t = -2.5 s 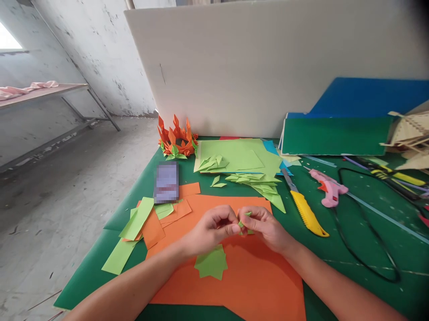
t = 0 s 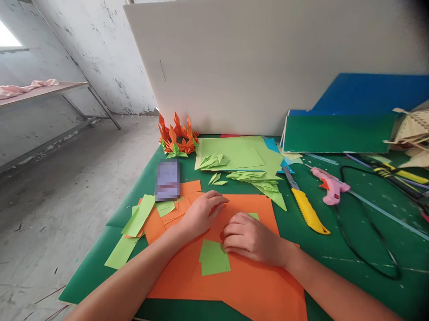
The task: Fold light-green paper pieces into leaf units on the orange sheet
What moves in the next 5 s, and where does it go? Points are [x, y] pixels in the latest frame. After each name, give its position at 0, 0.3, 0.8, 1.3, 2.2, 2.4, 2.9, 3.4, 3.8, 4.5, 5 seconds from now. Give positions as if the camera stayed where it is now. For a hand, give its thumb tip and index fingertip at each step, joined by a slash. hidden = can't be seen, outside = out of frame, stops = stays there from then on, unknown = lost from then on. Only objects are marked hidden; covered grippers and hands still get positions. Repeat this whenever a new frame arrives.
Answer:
light-green paper squares: [214, 257] [214, 255] [229, 216] [231, 209] [232, 207] [234, 206] [239, 209] [238, 211] [238, 214] [240, 211] [240, 210]
left hand: [223, 203]/[230, 204] [225, 212]/[235, 214] [218, 214]/[229, 217] [230, 204]/[228, 199] [229, 200]/[231, 200] [231, 200]/[232, 204] [239, 214]/[235, 212] [236, 214]/[235, 214] [236, 213]/[237, 215] [237, 210]/[234, 213] [234, 212]/[232, 211]
right hand: [227, 247]/[226, 251] [227, 280]/[211, 241] [236, 217]/[241, 226] [235, 213]/[253, 222] [238, 213]/[237, 211] [242, 206]/[241, 210] [241, 206]/[240, 196] [241, 206]/[241, 210] [240, 208]/[240, 213] [238, 211]/[242, 218] [239, 207]/[246, 217]

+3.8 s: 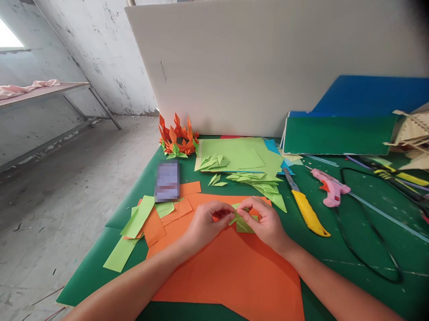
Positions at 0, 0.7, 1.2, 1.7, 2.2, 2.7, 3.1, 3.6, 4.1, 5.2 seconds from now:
left hand: [236, 215]/[236, 216] [237, 212]/[234, 214] [234, 213]/[232, 212] [232, 214]/[235, 215] [233, 214]/[236, 216] [228, 218]/[233, 220] [228, 220]/[232, 229] [230, 219]/[231, 232] [231, 221]/[233, 231] [232, 222]/[232, 233]
right hand: [240, 210]/[240, 214] [238, 213]/[242, 219] [239, 209]/[246, 218] [239, 210]/[244, 219] [240, 208]/[242, 216] [237, 210]/[242, 215] [236, 211]/[238, 208] [234, 211]/[238, 216] [235, 213]/[229, 211] [238, 213]/[234, 219]

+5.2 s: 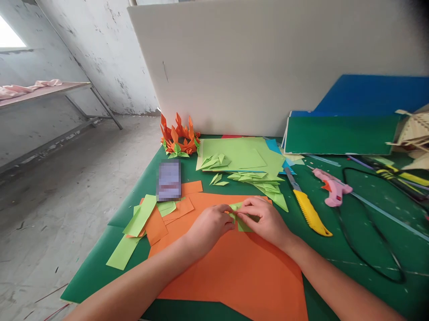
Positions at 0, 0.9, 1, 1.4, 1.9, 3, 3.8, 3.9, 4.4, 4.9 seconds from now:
left hand: [233, 221]/[234, 232] [226, 221]/[231, 233] [227, 220]/[231, 231] [231, 218]/[229, 206] [241, 220]/[240, 207] [231, 209]/[231, 203] [226, 217]/[234, 217] [227, 217]/[235, 218] [225, 218]/[234, 216] [229, 219]/[234, 217]
right hand: [240, 212]/[236, 218] [238, 231]/[235, 237] [237, 236]/[236, 243] [243, 213]/[231, 207] [241, 218]/[232, 212] [241, 224]/[235, 224] [236, 227]/[236, 225] [236, 229]/[236, 224] [238, 217]/[238, 223] [239, 217]/[241, 221]

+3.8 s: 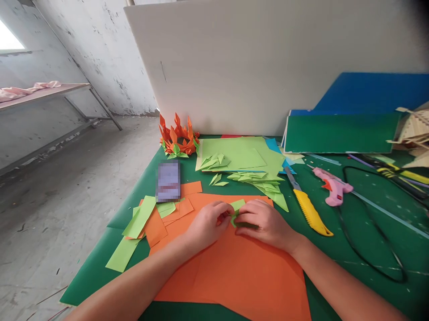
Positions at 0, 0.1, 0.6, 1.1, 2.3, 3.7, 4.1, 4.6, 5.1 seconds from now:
light-green paper squares: [237, 210] [236, 210] [236, 210] [236, 208] [235, 210] [235, 210] [235, 213] [241, 219] [243, 220]
left hand: [226, 217]/[234, 217] [227, 218]/[235, 218] [225, 219]/[234, 217] [229, 219]/[234, 218] [224, 227]/[233, 229] [224, 232]/[230, 228] [226, 227]/[231, 229] [232, 225]/[232, 226] [233, 228]/[236, 231]
right hand: [236, 228]/[236, 225] [236, 229]/[236, 224] [238, 217]/[238, 224] [239, 218]/[241, 221] [252, 222]/[236, 225] [253, 221]/[239, 228] [244, 213]/[231, 204] [246, 217]/[234, 208] [242, 216]/[234, 208]

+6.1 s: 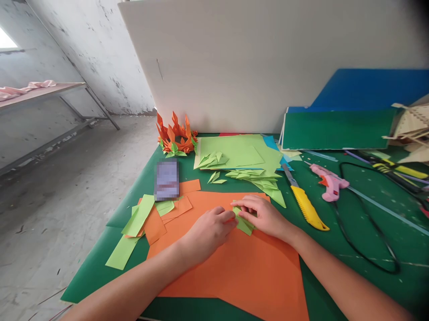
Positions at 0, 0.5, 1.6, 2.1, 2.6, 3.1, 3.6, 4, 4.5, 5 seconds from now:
right hand: [238, 210]/[230, 207] [238, 210]/[233, 210] [241, 212]/[237, 212] [241, 211]/[240, 216] [244, 215]/[239, 218] [244, 215]/[238, 218] [245, 216]/[239, 219] [243, 218]/[236, 218] [243, 218]/[238, 220] [243, 218]/[239, 220]

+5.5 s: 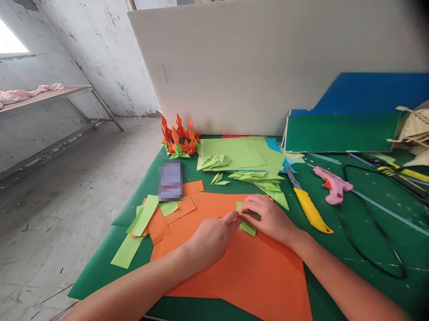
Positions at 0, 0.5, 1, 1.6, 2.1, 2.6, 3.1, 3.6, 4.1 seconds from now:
left hand: [221, 236]/[239, 224] [225, 234]/[238, 226] [226, 234]/[233, 232] [226, 235]/[235, 230] [227, 233]/[234, 231] stops
right hand: [243, 212]/[244, 216] [245, 214]/[246, 217] [245, 216]/[246, 221] [244, 215]/[243, 220] [244, 217]/[246, 224] [244, 218]/[247, 225] [245, 219]/[249, 227] [247, 219]/[252, 227] [251, 217]/[254, 223]

